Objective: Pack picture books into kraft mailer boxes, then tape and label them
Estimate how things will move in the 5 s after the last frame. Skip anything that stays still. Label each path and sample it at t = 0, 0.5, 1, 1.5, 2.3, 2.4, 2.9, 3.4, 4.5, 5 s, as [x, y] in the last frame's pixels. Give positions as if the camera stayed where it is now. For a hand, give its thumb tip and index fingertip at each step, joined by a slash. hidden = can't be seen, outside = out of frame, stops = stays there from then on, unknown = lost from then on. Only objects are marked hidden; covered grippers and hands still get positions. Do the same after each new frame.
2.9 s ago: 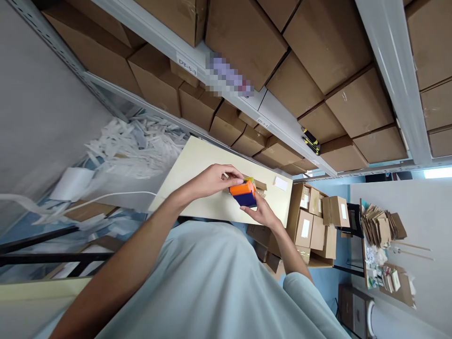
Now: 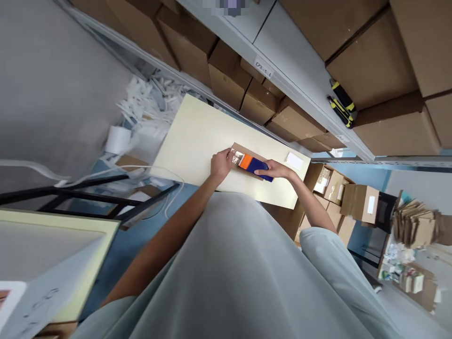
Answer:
orange and blue tape dispenser: [256, 167] [272, 177] [293, 188] [296, 159] [308, 69] [305, 65] [304, 68] [304, 68] [304, 68] [301, 65]
kraft mailer box: [247, 158] [262, 169] [260, 169] [257, 169] [260, 177] [260, 177] [258, 167] [254, 166] [237, 158] [237, 158]
left hand: [234, 151]/[234, 158] [243, 156]/[238, 163] [239, 156]/[237, 163] [240, 155]/[237, 163] [296, 114]/[311, 94] [291, 117]/[306, 97] [236, 151]/[233, 141] [248, 163]/[239, 158] [214, 147]/[219, 141] [253, 82]/[268, 79]
right hand: [252, 175]/[261, 174] [268, 187]/[275, 185] [285, 192]/[291, 194] unknown

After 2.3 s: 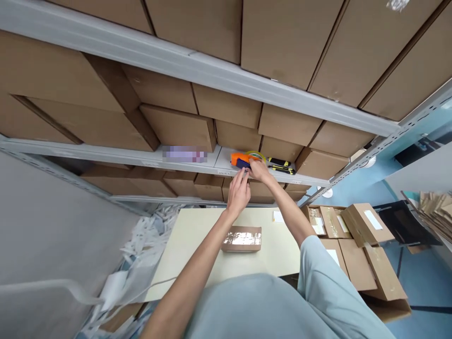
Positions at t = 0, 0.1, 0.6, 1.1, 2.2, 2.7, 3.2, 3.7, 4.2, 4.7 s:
orange and blue tape dispenser: [245, 161] [244, 160] [244, 161] [244, 161] [244, 161] [242, 160] [244, 158] [252, 190] [264, 245] [264, 255]
kraft mailer box: [242, 239] [242, 239] [242, 234] [246, 236] [229, 236] stops
left hand: [247, 185]/[250, 171] [245, 188]/[248, 174] [226, 230]/[223, 224] [241, 236]/[233, 237] [207, 237]/[211, 230] [211, 186]/[219, 180] [220, 206]/[226, 199] [234, 238]/[234, 231] [250, 267]/[253, 257] [249, 277]/[254, 271]
right hand: [248, 168]/[250, 163] [246, 166]/[248, 162] [257, 215]/[264, 204] [252, 237]/[258, 230] [254, 241]/[250, 238] [245, 166]/[247, 157] [246, 168]/[248, 160] [252, 205]/[252, 195] [271, 256]/[264, 247] [272, 268]/[268, 258]

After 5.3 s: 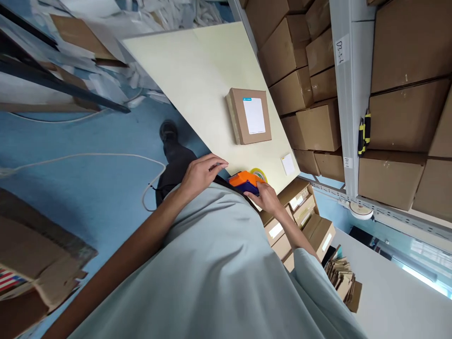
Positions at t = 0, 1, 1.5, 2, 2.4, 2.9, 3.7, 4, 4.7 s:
orange and blue tape dispenser: [247, 182] [247, 164] [249, 165] [258, 169] [237, 164] [259, 185] [256, 165] [240, 156] [263, 183]
kraft mailer box: [249, 116] [249, 116] [248, 114] [252, 118] [255, 120] [258, 126] [262, 139] [266, 140] [266, 142]
left hand: [226, 163]/[227, 166] [227, 130]/[228, 130] [234, 130]/[229, 118] unknown
right hand: [243, 193]/[251, 192] [239, 169]/[246, 167] [242, 169]/[249, 170] [246, 172]/[250, 173] [229, 169]/[237, 170] [254, 190]/[259, 189] [262, 174]/[259, 166] [246, 166]/[243, 158] [264, 189]/[267, 185]

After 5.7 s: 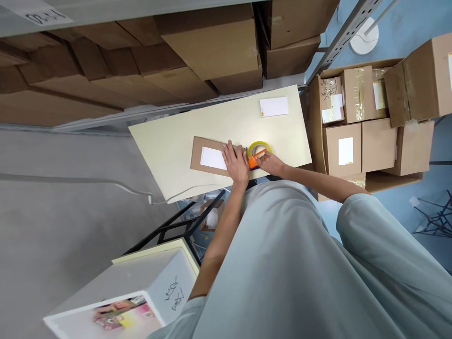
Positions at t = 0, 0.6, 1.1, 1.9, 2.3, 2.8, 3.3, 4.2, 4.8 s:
orange and blue tape dispenser: [258, 155] [280, 130] [257, 126] outside outside hidden hidden outside outside
kraft mailer box: [218, 157] [221, 157] [216, 158] [216, 170] [216, 170] [222, 156] [222, 156] [224, 159] [240, 145]
left hand: [245, 151]/[244, 146] [250, 159]/[250, 153] [246, 156]/[249, 151] outside [168, 94]/[138, 57] [231, 162]/[210, 169] [231, 164]/[222, 166] [202, 138]/[187, 136] [230, 143]/[226, 143]
right hand: [262, 162]/[256, 157] [283, 140]/[284, 135] [249, 140]/[247, 137] outside outside [254, 140]/[257, 135] [239, 154]/[241, 149] [248, 147]/[245, 154] [259, 136]/[266, 132]

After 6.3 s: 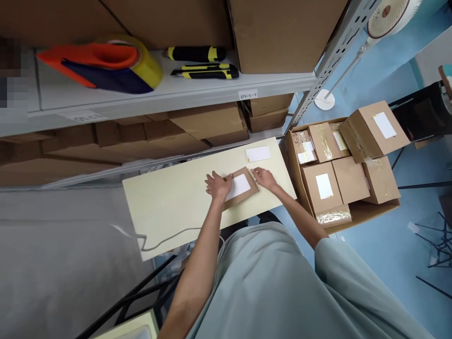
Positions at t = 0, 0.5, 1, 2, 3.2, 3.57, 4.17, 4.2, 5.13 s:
kraft mailer box: [237, 186] [223, 189] stops
white label with yellow corner: [258, 153] [258, 153] [259, 152] [283, 153] [220, 192] [213, 242] [197, 254] [197, 254] [183, 240]
left hand: [230, 173]/[215, 169] [237, 159]/[235, 152] [238, 159]/[239, 153] [262, 164]/[268, 152] [226, 205]/[232, 198] [208, 246]/[216, 238] [199, 273]/[202, 264] [197, 270]/[200, 262] [196, 267]/[199, 261]
right hand: [252, 170]/[251, 172] [250, 163]/[246, 160] [252, 158]/[248, 160] [289, 154]/[286, 157] [235, 213]/[234, 205] [212, 228]/[228, 216] [210, 236]/[224, 224] [210, 238]/[223, 224] [195, 258]/[215, 240]

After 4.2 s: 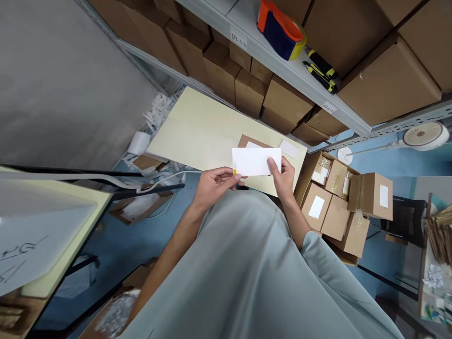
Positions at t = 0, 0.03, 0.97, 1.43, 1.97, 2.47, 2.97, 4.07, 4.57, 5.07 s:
white label with yellow corner: [256, 161] [256, 161] [270, 144] [248, 136] [193, 131] [177, 123] [199, 134] [264, 148] [266, 156] [255, 159]
left hand: [243, 175]/[238, 175] [242, 172]/[237, 173] [250, 167]/[247, 168] [235, 159]/[231, 160] [189, 139]/[192, 143] [128, 95]/[133, 98] unknown
right hand: [268, 158]/[267, 163] [268, 159]/[266, 163] [265, 158]/[263, 165] [244, 150]/[246, 153] [194, 133]/[197, 140] [182, 131]/[184, 136] [200, 134]/[203, 145] [272, 153]/[270, 158] [273, 160]/[273, 166] [265, 172]/[262, 176]

